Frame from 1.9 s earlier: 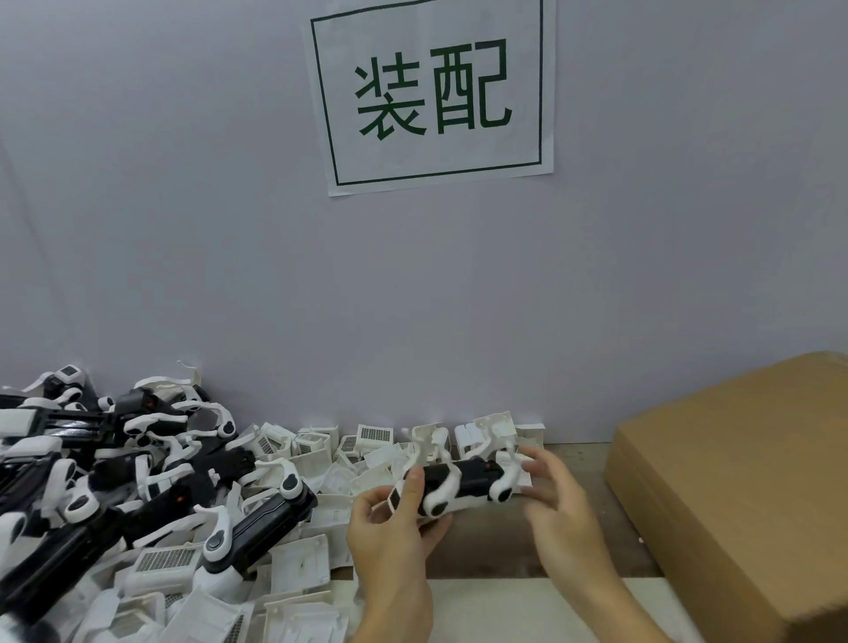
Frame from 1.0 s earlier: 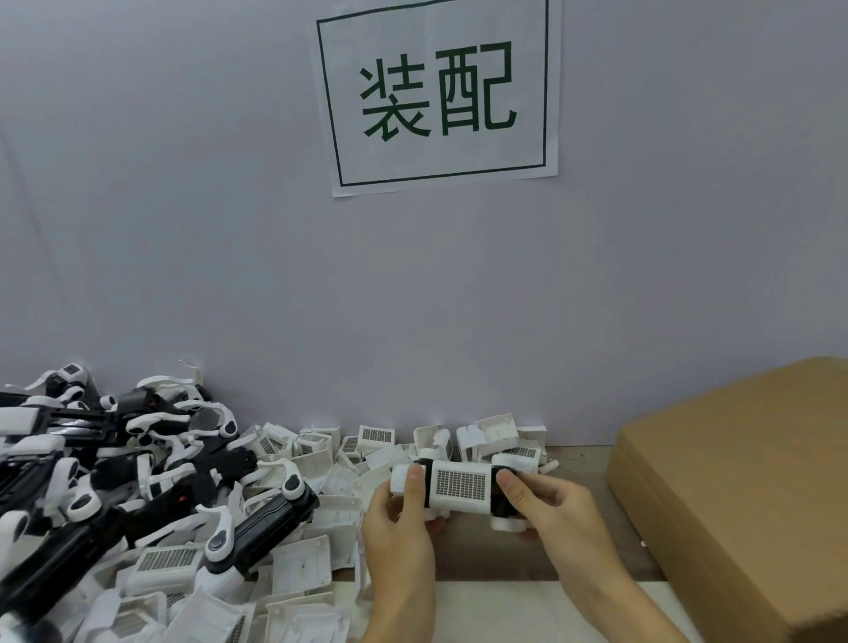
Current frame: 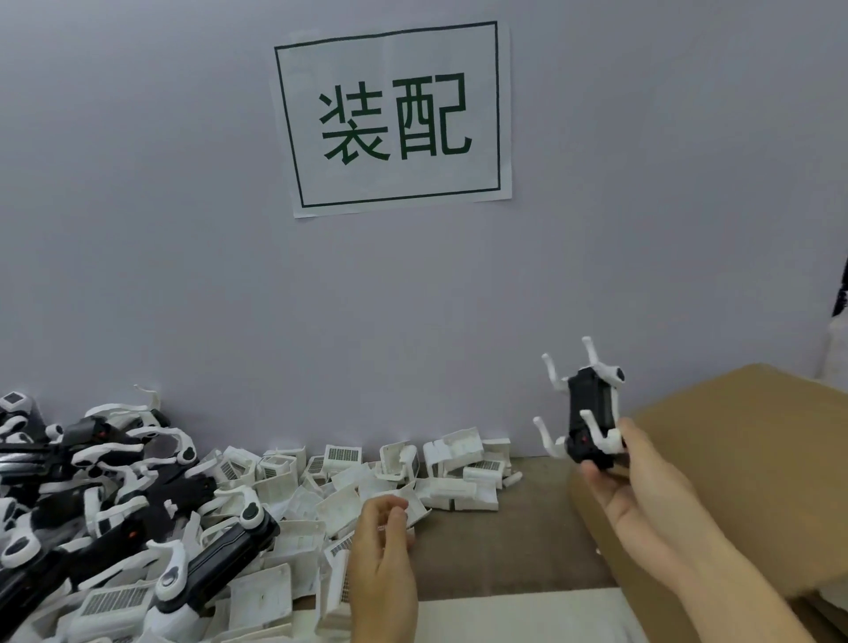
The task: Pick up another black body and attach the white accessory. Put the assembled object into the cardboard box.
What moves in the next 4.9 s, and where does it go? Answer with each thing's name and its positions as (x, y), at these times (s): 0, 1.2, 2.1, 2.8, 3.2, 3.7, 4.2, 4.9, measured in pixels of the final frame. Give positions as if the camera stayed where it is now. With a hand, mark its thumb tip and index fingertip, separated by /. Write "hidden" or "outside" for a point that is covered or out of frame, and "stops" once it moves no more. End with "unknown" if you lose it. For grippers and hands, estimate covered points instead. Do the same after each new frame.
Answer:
black robot dog body with white legs: (223, 562) hidden hidden (447, 532) (427, 521) (436, 515) (478, 526) (387, 520)

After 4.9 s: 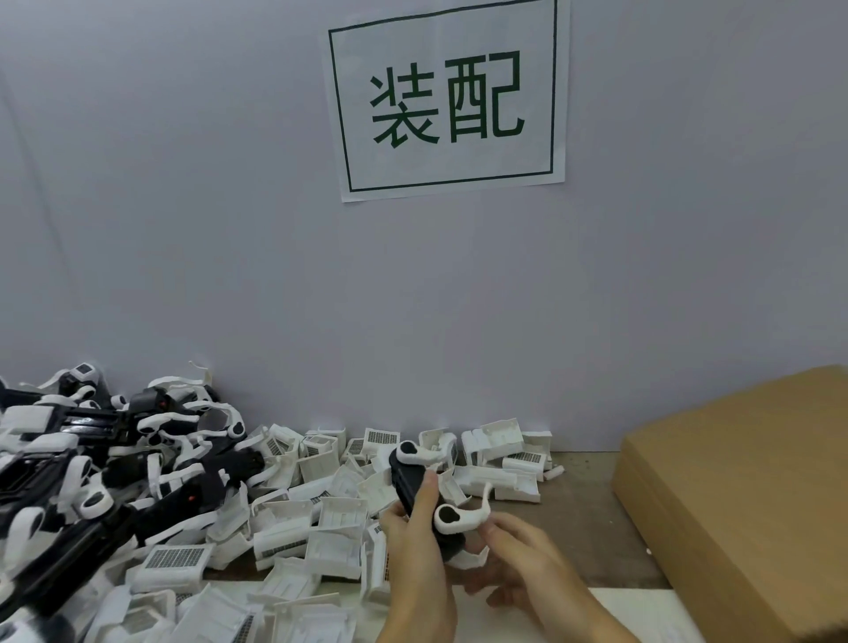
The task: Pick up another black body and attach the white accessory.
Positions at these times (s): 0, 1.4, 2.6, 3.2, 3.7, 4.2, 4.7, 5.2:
black robot dog body with white legs: (427, 504) (467, 509) (469, 505) (468, 503) (445, 496) (467, 492) (417, 488) (425, 489)
left hand: (441, 474)/(440, 494) (457, 497)/(467, 495) (461, 496)/(467, 490) (460, 493)/(466, 489) (437, 475)/(444, 477) (458, 478)/(463, 495) (427, 482)/(434, 482) (431, 483)/(437, 477)
right hand: (470, 517)/(454, 522) (477, 548)/(459, 526) (474, 534)/(464, 528) (479, 537)/(463, 519) (494, 508)/(481, 493) (486, 503)/(464, 505) (469, 556)/(495, 546) (479, 624)/(483, 626)

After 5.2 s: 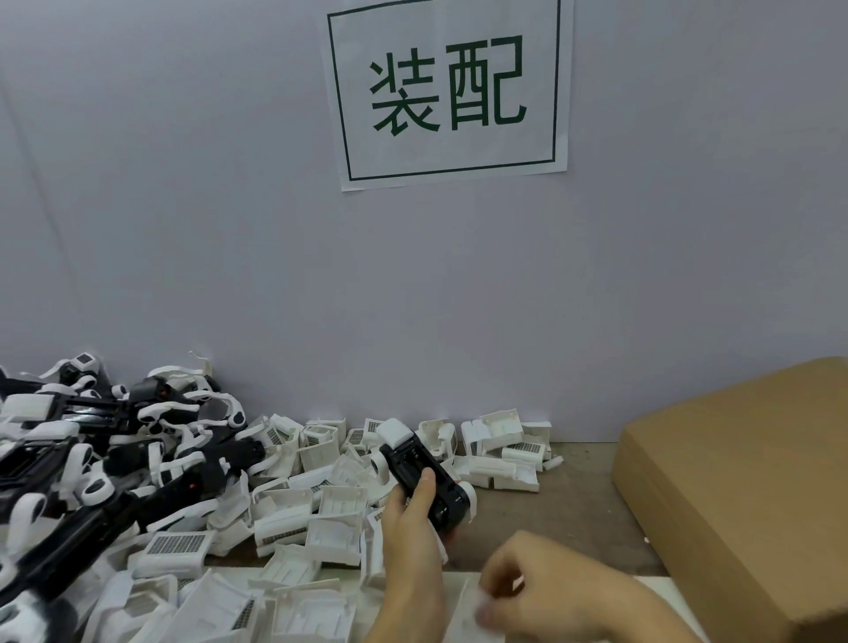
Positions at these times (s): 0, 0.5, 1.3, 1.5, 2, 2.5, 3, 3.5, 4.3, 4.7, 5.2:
black robot dog body with white legs: (424, 477) (465, 490) (479, 498) (478, 504) (470, 503) (478, 506) (491, 510) (486, 508) (481, 506) (482, 498) (495, 498)
white cover with grid pattern: (469, 613) (545, 482) (509, 477) (493, 491) (472, 488) (480, 494) (493, 509) (486, 506) (480, 502) (482, 497) (501, 493)
left hand: (430, 471)/(436, 465) (471, 485)/(474, 474) (463, 482)/(484, 476) (469, 473)/(489, 468) (466, 472)/(466, 459) (468, 468)/(480, 458) (482, 477)/(501, 471) (468, 473)/(499, 484) (461, 475)/(495, 485) (473, 474)/(500, 489) (527, 539)/(502, 469)
right hand: (477, 608)/(481, 611) (555, 483)/(543, 458) (499, 488)/(509, 462) (479, 501)/(489, 474) (478, 510)/(489, 475) (494, 492)/(478, 482) (495, 477)/(470, 494) (488, 474)/(462, 496) (478, 493)/(464, 484) (491, 484)/(481, 477) (498, 480)/(487, 483)

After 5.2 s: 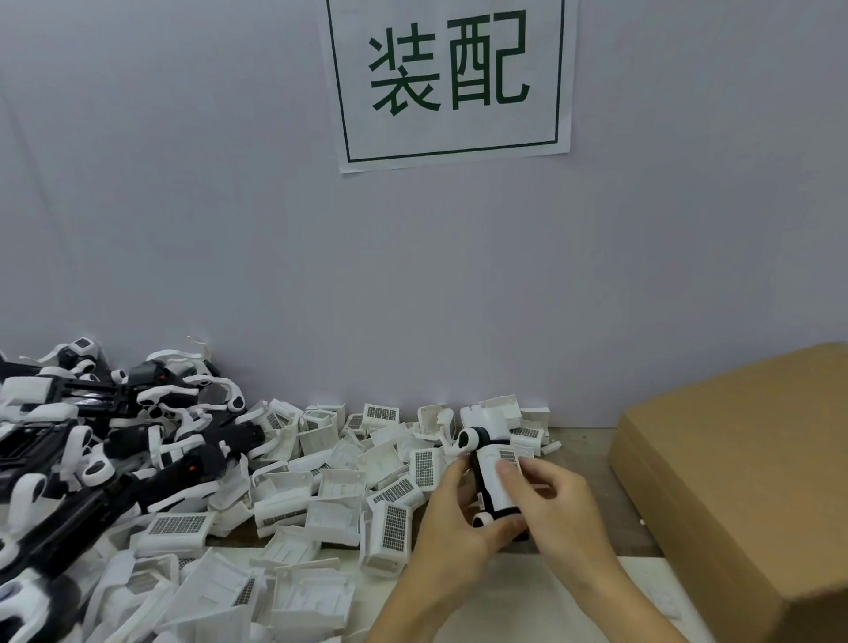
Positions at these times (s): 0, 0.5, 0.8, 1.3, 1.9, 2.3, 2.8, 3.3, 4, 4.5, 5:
black robot dog body with white legs: (493, 480) (493, 482) (493, 484) (486, 483) (500, 505) (489, 500) (488, 503) (488, 499) (499, 508) (490, 502) (458, 485)
white cover with grid pattern: (500, 476) (509, 478) (510, 480) (503, 481) (511, 488) (498, 484) (497, 486) (497, 485) (509, 492) (497, 485) (494, 479)
left hand: (524, 521)/(500, 452) (508, 517)/(520, 469) (515, 516)/(523, 471) (509, 518)/(517, 474) (509, 494)/(519, 493) (496, 480)/(511, 488) (498, 493)/(509, 496) (495, 486)/(510, 497) (488, 480)/(508, 500) (480, 476)/(501, 491) (454, 470)/(470, 477)
right hand: (496, 463)/(486, 465) (486, 474)/(496, 495) (489, 479)/(495, 491) (480, 480)/(492, 486) (491, 488)/(471, 484) (485, 479)/(469, 488) (483, 486)/(467, 485) (481, 486)/(467, 470) (487, 496)/(477, 484) (476, 488)/(473, 479) (474, 486)/(485, 464)

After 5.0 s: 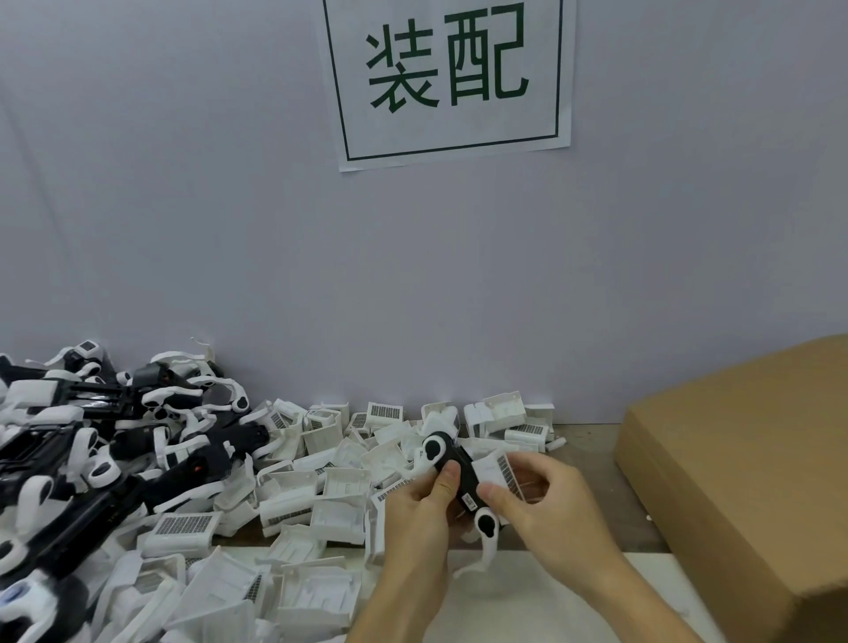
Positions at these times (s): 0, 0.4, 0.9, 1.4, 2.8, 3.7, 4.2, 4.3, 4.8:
black robot dog body with white legs: (462, 483) (490, 495) (491, 495) (479, 489) (484, 486) (457, 466) (379, 455) (389, 456) (368, 456)
white cover with grid pattern: (498, 476) (503, 476) (501, 482) (529, 467) (499, 469) (555, 481) (514, 506) (515, 506) (595, 471)
left hand: (458, 468)/(474, 475) (486, 468)/(501, 475) (480, 474)/(502, 481) (466, 471)/(488, 483) (478, 461)/(505, 479) (435, 442)/(461, 454) (345, 454)/(367, 437) (356, 451)/(378, 440) (336, 456)/(353, 440)
right hand: (478, 484)/(489, 461) (486, 479)/(489, 464) (479, 490)/(482, 470) (512, 462)/(512, 455) (490, 463)/(470, 461) (542, 461)/(542, 487) (504, 508)/(507, 463) (508, 516)/(508, 484) (462, 529)/(446, 482)

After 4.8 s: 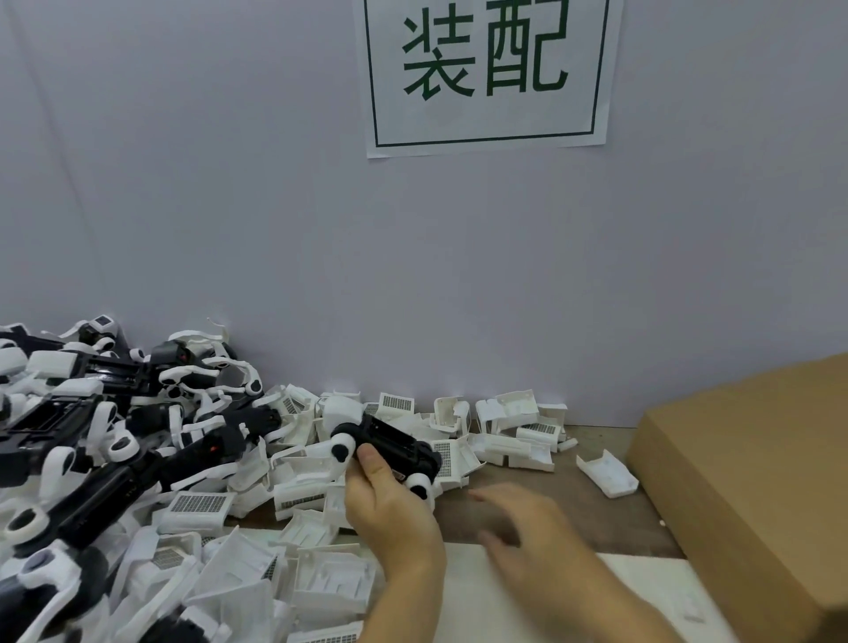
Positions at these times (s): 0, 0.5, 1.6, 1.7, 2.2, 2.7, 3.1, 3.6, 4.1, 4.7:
black robot dog body with white legs: (387, 447) (380, 439) (473, 469) (475, 472) (477, 477) (482, 484) (491, 487) (489, 485) (494, 482) (498, 480)
white cover with grid pattern: hidden hidden (542, 467) (541, 468) (539, 483) (514, 492) (515, 473) (503, 474) (502, 483) (500, 484)
left hand: (355, 446)/(373, 430) (359, 440)/(374, 425) (450, 443)/(474, 453) (452, 444)/(479, 458) (454, 452)/(477, 465) (463, 455)/(489, 468) (478, 458)/(506, 476) (468, 454)/(503, 466) (505, 472)/(490, 451) (487, 453)/(505, 459)
right hand: (477, 525)/(462, 478) (404, 551)/(398, 511) (545, 486)/(538, 432) (534, 476)/(532, 429) (528, 520)/(521, 461) (517, 486)/(485, 475) (503, 482)/(523, 432) (484, 480)/(501, 442) (507, 485)/(493, 457) (501, 456)/(491, 459)

